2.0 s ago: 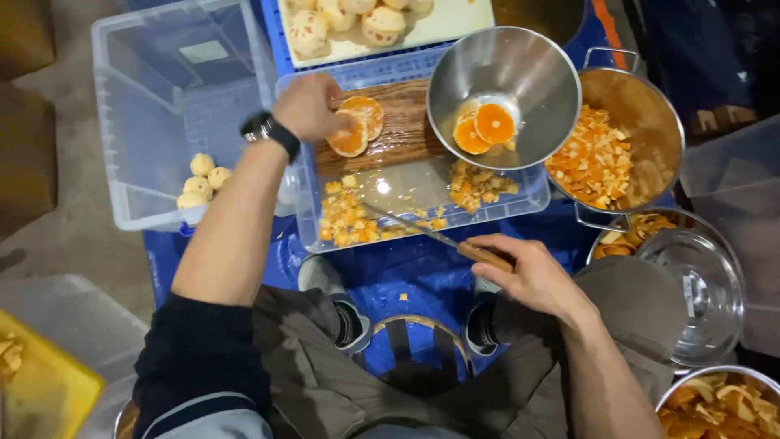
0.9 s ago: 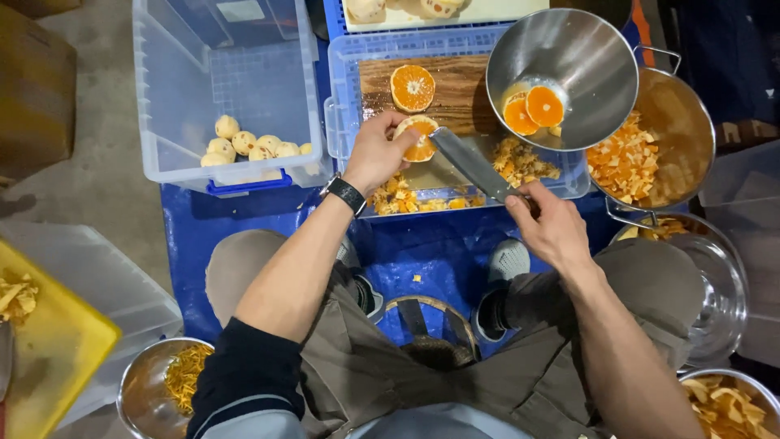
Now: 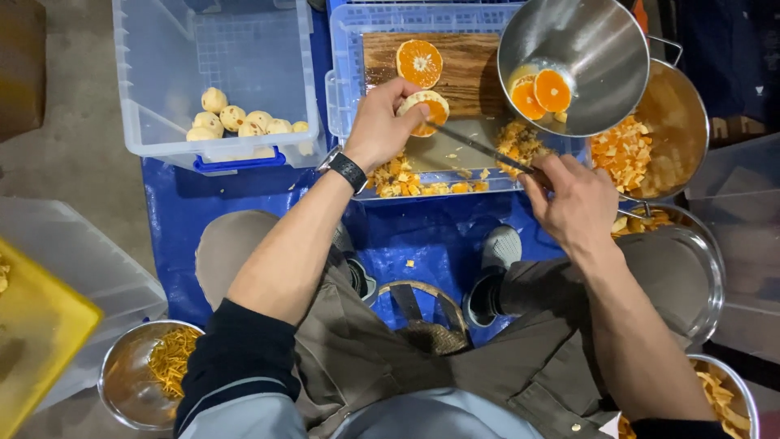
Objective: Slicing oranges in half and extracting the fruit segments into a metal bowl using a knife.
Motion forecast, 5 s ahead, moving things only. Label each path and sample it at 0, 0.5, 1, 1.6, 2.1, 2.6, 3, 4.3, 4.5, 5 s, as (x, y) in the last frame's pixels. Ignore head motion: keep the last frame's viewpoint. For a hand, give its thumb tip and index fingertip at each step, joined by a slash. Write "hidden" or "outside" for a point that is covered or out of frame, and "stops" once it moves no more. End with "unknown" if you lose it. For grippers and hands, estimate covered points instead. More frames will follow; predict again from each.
right hand: (517, 176)/(535, 168) (528, 177)/(544, 172) (523, 183)/(536, 176) (514, 191)/(520, 191) (528, 182)/(541, 175) (525, 185)/(536, 180) (521, 182)/(533, 184) (509, 194)/(517, 212) (517, 191)/(528, 179) (521, 191)/(530, 184)

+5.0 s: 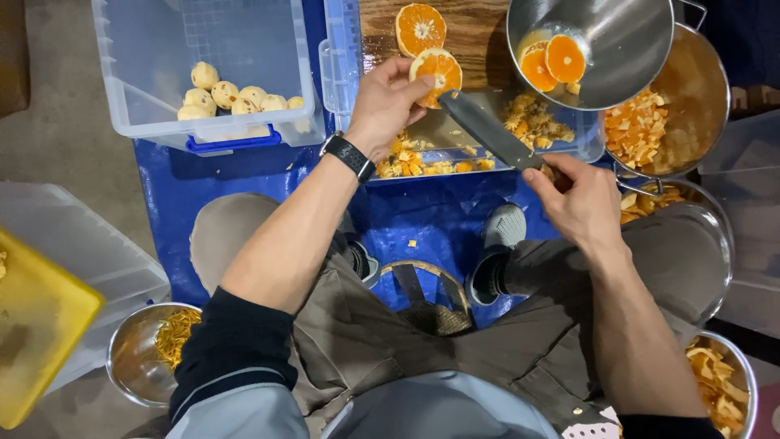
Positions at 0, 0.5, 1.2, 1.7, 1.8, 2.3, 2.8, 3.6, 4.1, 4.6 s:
wooden-handled kitchen knife: (500, 140) (515, 138) (516, 127) (515, 128) (513, 128) (507, 138) (509, 136) (520, 130) (512, 135) (530, 124)
thick peeled orange slice: (435, 77) (470, 89) (441, 98) (437, 101) (436, 101) (438, 101) (439, 101) (431, 89) stops
left hand: (432, 77)/(427, 74) (450, 103)/(465, 90) (437, 98)/(448, 79) (431, 103)/(449, 80) (433, 103)/(449, 83) (430, 100)/(448, 82) (433, 101)/(448, 85) (429, 91)/(431, 62) (433, 97)/(430, 60) (429, 92)/(429, 58)
right hand: (529, 170)/(539, 163) (533, 166)/(535, 175) (542, 159)/(554, 148) (547, 157)/(556, 153) (544, 157)/(555, 151) (540, 162)/(552, 155) (545, 158)/(554, 156) (552, 157)/(565, 149) (542, 159)/(556, 154) (554, 150)/(566, 150)

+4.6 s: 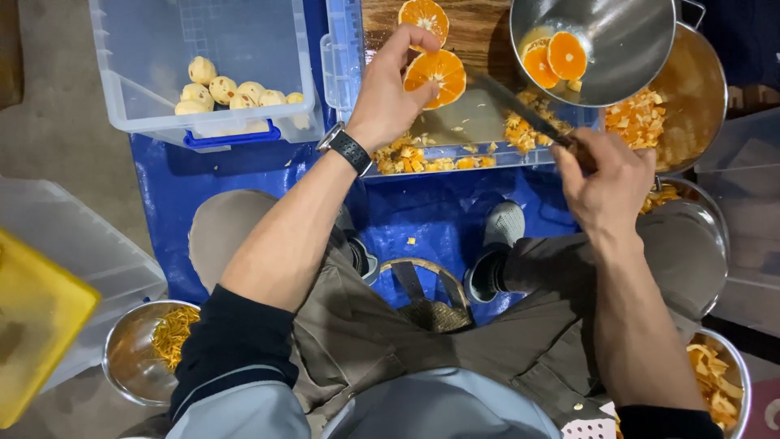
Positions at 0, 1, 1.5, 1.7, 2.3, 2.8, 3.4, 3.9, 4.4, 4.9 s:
wooden-handled kitchen knife: (534, 119) (504, 124) (503, 145) (513, 126) (506, 124) (515, 137) (509, 153) (511, 144) (508, 143) (525, 119)
thick peeled orange slice: (435, 78) (434, 79) (436, 77) (432, 79) (438, 90) (441, 117) (429, 139) (435, 106) (430, 77) (430, 85)
left hand: (434, 86)/(435, 51) (433, 79)/(435, 51) (434, 75)/(432, 48) (435, 80)/(430, 43) (443, 88)/(446, 64) (447, 118)/(452, 94) (437, 144)/(440, 123) (432, 100)/(441, 87) (420, 75)/(428, 56) (434, 86)/(426, 81)
right hand: (559, 145)/(570, 145) (537, 155)/(555, 144) (524, 164)/(540, 154) (543, 155)/(559, 145) (535, 156)/(547, 156) (542, 159)/(554, 149) (539, 174)/(549, 163) (540, 166)/(550, 151) (540, 164)/(555, 149) (549, 147)/(567, 147)

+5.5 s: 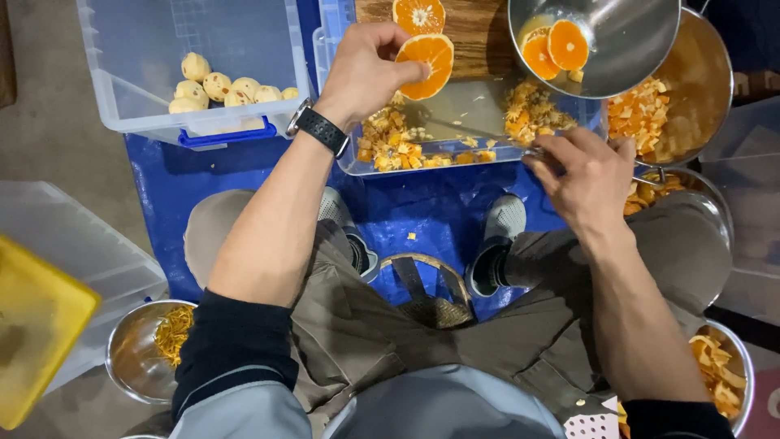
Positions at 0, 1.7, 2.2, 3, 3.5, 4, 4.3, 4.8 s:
wooden-handled kitchen knife: (502, 139) (512, 121) (509, 116) (521, 131) (512, 122) (519, 102) (501, 118) (491, 133)
thick peeled orange slice: (424, 66) (551, 2) stops
thick peeled orange slice: (419, 15) (433, 9) (477, 23) (537, 42) stops
thick peeled orange slice: hidden hidden (436, 30) (436, 30) (436, 16) (433, 40) (439, 94) (419, 92)
left hand: (426, 68)/(414, 64) (449, 26)/(428, 5) unknown
right hand: (522, 155)/(536, 142) (542, 161)/(550, 138) (532, 166)/(537, 143) (540, 173)/(541, 159) (533, 169)/(537, 160) (537, 156)/(540, 139) (541, 156)/(538, 139) (528, 156)/(524, 142)

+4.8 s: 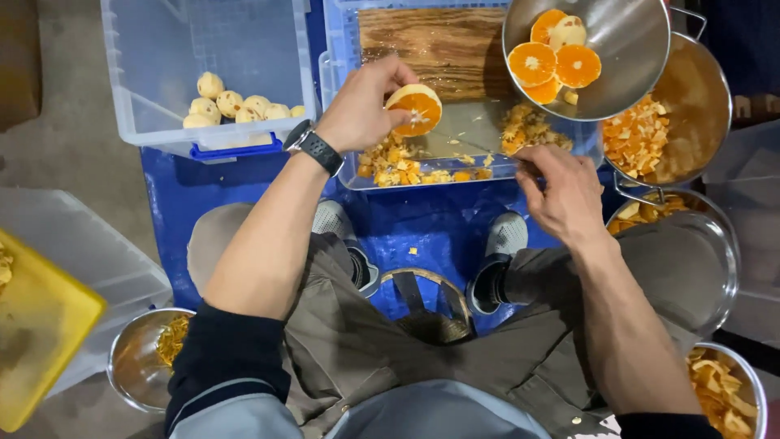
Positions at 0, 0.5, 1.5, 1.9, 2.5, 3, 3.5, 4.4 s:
wooden-handled kitchen knife: (485, 150) (496, 133) (497, 137) (494, 139) (487, 135) (496, 134) (492, 140) (503, 136)
thick peeled orange slice: (413, 110) (413, 102) (418, 100) (421, 101) (420, 97) (417, 84) (422, 94) (424, 97)
left hand: (412, 114)/(412, 90) (418, 108)/(414, 79) (425, 108)/(422, 79) (430, 104)/(424, 83) (428, 100)/(419, 81) (424, 87)/(412, 72) (432, 94)/(422, 77) (434, 97)/(422, 80)
right hand: (520, 172)/(517, 159) (531, 169)/(533, 154) (530, 175)/(531, 161) (525, 178)/(527, 168) (531, 171)/(529, 161) (532, 174)/(533, 156) (516, 184)/(516, 180) (538, 173)/(538, 157)

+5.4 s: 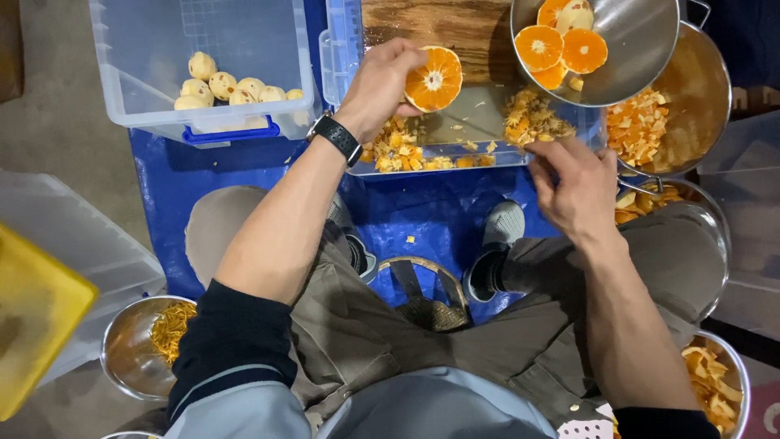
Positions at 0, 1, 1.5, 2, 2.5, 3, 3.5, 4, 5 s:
wooden-handled kitchen knife: (502, 137) (498, 125) (503, 125) (503, 130) (505, 136) (505, 132) (503, 133) (521, 124) (511, 128)
thick peeled orange slice: (431, 79) (438, 86) (440, 85) (440, 94) (440, 95) (437, 94) (449, 76) (470, 83) (440, 89)
left hand: (422, 55)/(428, 66) (439, 92)/(436, 61) (443, 81)/(436, 70) (449, 88)/(449, 82) (440, 85)/(447, 79) (436, 82)/(444, 77) (447, 83)/(459, 72) (444, 109)/(444, 58) (444, 92)/(443, 45)
right hand: (536, 162)/(529, 150) (534, 164)/(538, 144) (533, 165)/(538, 146) (531, 172)/(531, 156) (536, 167)/(535, 149) (542, 160)/(536, 143) (535, 165)/(536, 145) (536, 158)/(542, 137) (542, 160)/(543, 155)

